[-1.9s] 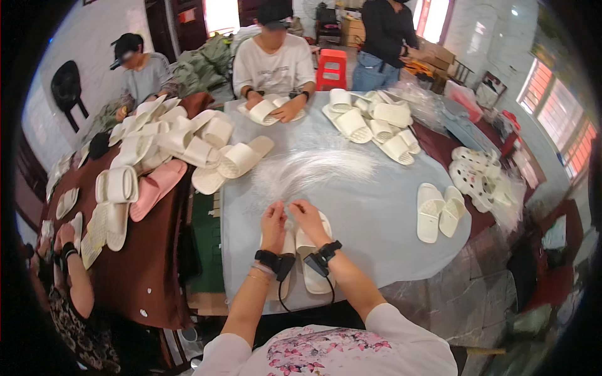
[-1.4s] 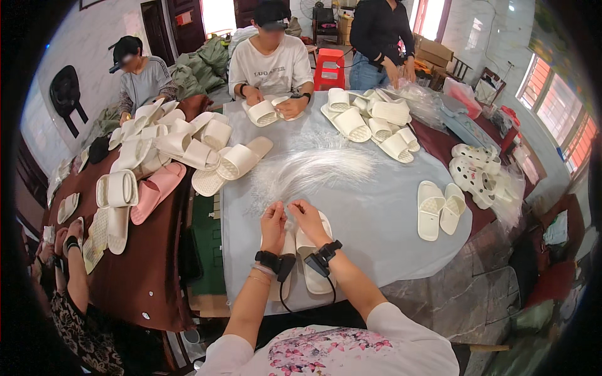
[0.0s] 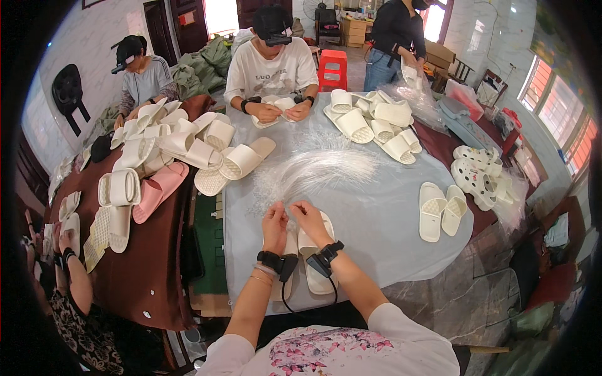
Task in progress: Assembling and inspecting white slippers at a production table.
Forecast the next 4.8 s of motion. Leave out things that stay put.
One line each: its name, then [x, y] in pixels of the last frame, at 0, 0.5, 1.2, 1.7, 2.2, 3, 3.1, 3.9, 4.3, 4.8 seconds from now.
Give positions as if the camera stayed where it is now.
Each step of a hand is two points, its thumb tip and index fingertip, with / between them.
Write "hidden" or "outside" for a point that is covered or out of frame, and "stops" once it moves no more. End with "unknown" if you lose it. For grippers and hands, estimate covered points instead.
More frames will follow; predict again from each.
left hand: [278, 204]/[281, 205] [283, 205]/[285, 205] [281, 205]/[283, 205] [280, 204]/[282, 205] [283, 204]/[284, 205] [279, 205]/[281, 205] [278, 204]/[281, 205] [282, 204]/[284, 204] [274, 206]/[276, 207] [293, 210]/[294, 212]
right hand: [292, 208]/[292, 207] [294, 206]/[293, 207] [293, 207]/[292, 207] [293, 207]/[292, 207] [294, 207]/[293, 207] [291, 208]/[292, 207] [291, 208]/[292, 207] [294, 207]/[293, 207] [292, 238]/[293, 232] [295, 267]/[298, 256]

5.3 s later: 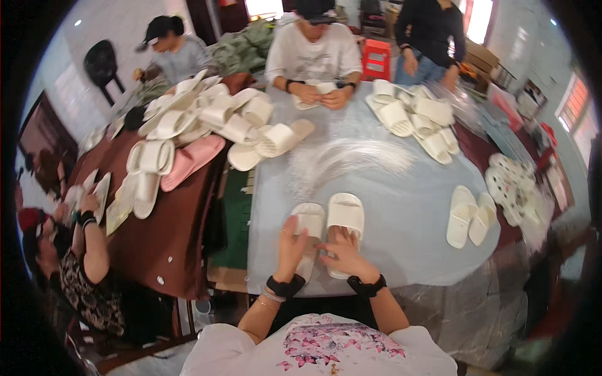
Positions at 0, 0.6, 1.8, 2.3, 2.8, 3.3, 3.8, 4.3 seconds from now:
white slide slipper: [306, 241] [393, 256] [426, 226] stops
white slide slipper: [344, 232] [414, 230] [454, 221] stops
white slide slipper: [237, 129] [237, 129] [243, 124] [325, 286] [353, 292] [338, 278] [304, 250] [321, 248]
white slide slipper: [217, 114] [217, 114] [220, 104] [351, 258] [391, 270] [385, 273] [374, 251] [356, 250]
left hand: [304, 230]/[295, 216] [288, 211]/[280, 202] [252, 138]/[248, 136] [319, 291]/[317, 274] [320, 310]/[340, 291] [302, 292]/[313, 280] [271, 217]/[276, 214] [330, 271]/[301, 238]
right hand: [322, 259]/[318, 246] [402, 258]/[402, 248] [430, 229]/[435, 222] [376, 277]/[392, 249] [383, 274]/[400, 260] [367, 286]/[391, 274] [384, 241]/[403, 216] [359, 258]/[371, 227]

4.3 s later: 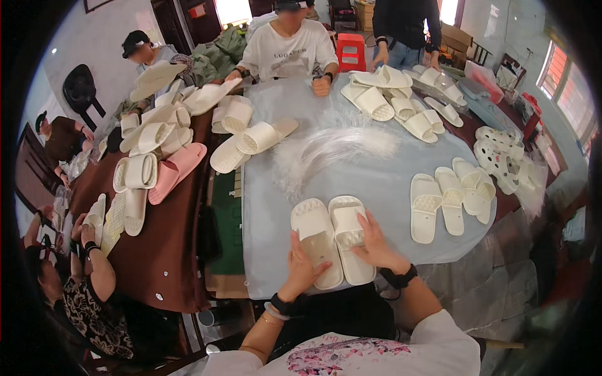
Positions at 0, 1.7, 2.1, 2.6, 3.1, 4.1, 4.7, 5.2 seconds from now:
thin clear plastic tie: hidden [293, 177] [296, 217] [303, 291] [308, 263] [315, 221] [314, 222] [335, 227]
left hand: [329, 265]/[294, 235] [288, 180]/[289, 176] [259, 244]/[270, 238] [269, 257]/[287, 259] [211, 264]/[229, 263] [313, 235]/[321, 235] [318, 227]/[322, 230] [333, 247]/[334, 248]
right hand: [356, 247]/[364, 214] [339, 335]/[325, 330] [366, 279]/[356, 273] [327, 311]/[313, 308] [369, 264]/[360, 262] [310, 204]/[311, 207] [310, 207]/[312, 215] [347, 207]/[339, 207]

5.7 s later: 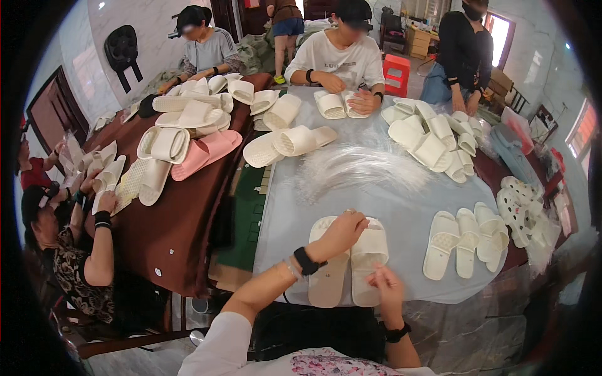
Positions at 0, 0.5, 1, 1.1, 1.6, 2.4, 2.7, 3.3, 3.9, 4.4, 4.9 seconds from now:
thin clear plastic tie: [368, 241] [367, 253] [369, 243] [368, 231] [358, 222] [362, 222] [362, 222] [353, 209] [340, 211] [344, 206] [345, 204]
left hand: [369, 226]/[366, 225] [375, 250]/[367, 241] [373, 238]/[369, 232] [370, 233]/[368, 228] [363, 221]/[361, 221] [366, 222]/[364, 222] [365, 222]/[363, 223] [347, 205]/[347, 204] [322, 199]/[327, 197] [337, 205]/[339, 198] [336, 204]/[342, 200]
right hand: [384, 270]/[379, 264] [367, 261]/[365, 258] [370, 259]/[373, 248] [371, 262]/[373, 250] outside outside outside [361, 221]/[363, 209] [351, 208]/[349, 206] [352, 209]/[347, 205] [353, 210]/[351, 210]

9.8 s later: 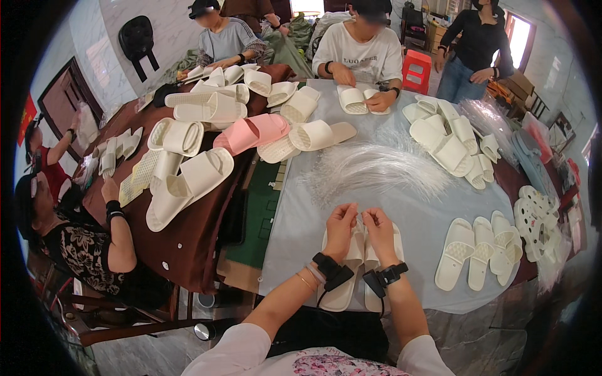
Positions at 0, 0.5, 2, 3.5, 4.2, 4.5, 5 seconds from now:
white slide slipper: [342, 263] [342, 263] [342, 263] [342, 263] [342, 263] [342, 263] [388, 274]
white slide slipper: [383, 264] [383, 264] [383, 264] [383, 264] [383, 264] [386, 255] [421, 256]
left hand: [354, 206]/[356, 208] [354, 205]/[355, 207] [357, 206]/[357, 208] [355, 206]/[356, 207] [339, 204]/[338, 201] [340, 202]/[340, 197] [354, 246]/[357, 244]
right hand: [365, 215]/[364, 215] [365, 215]/[364, 214] [366, 215]/[365, 214] [367, 214]/[366, 214] [369, 235]/[374, 226] [355, 271]/[368, 258] [406, 267]/[409, 260]

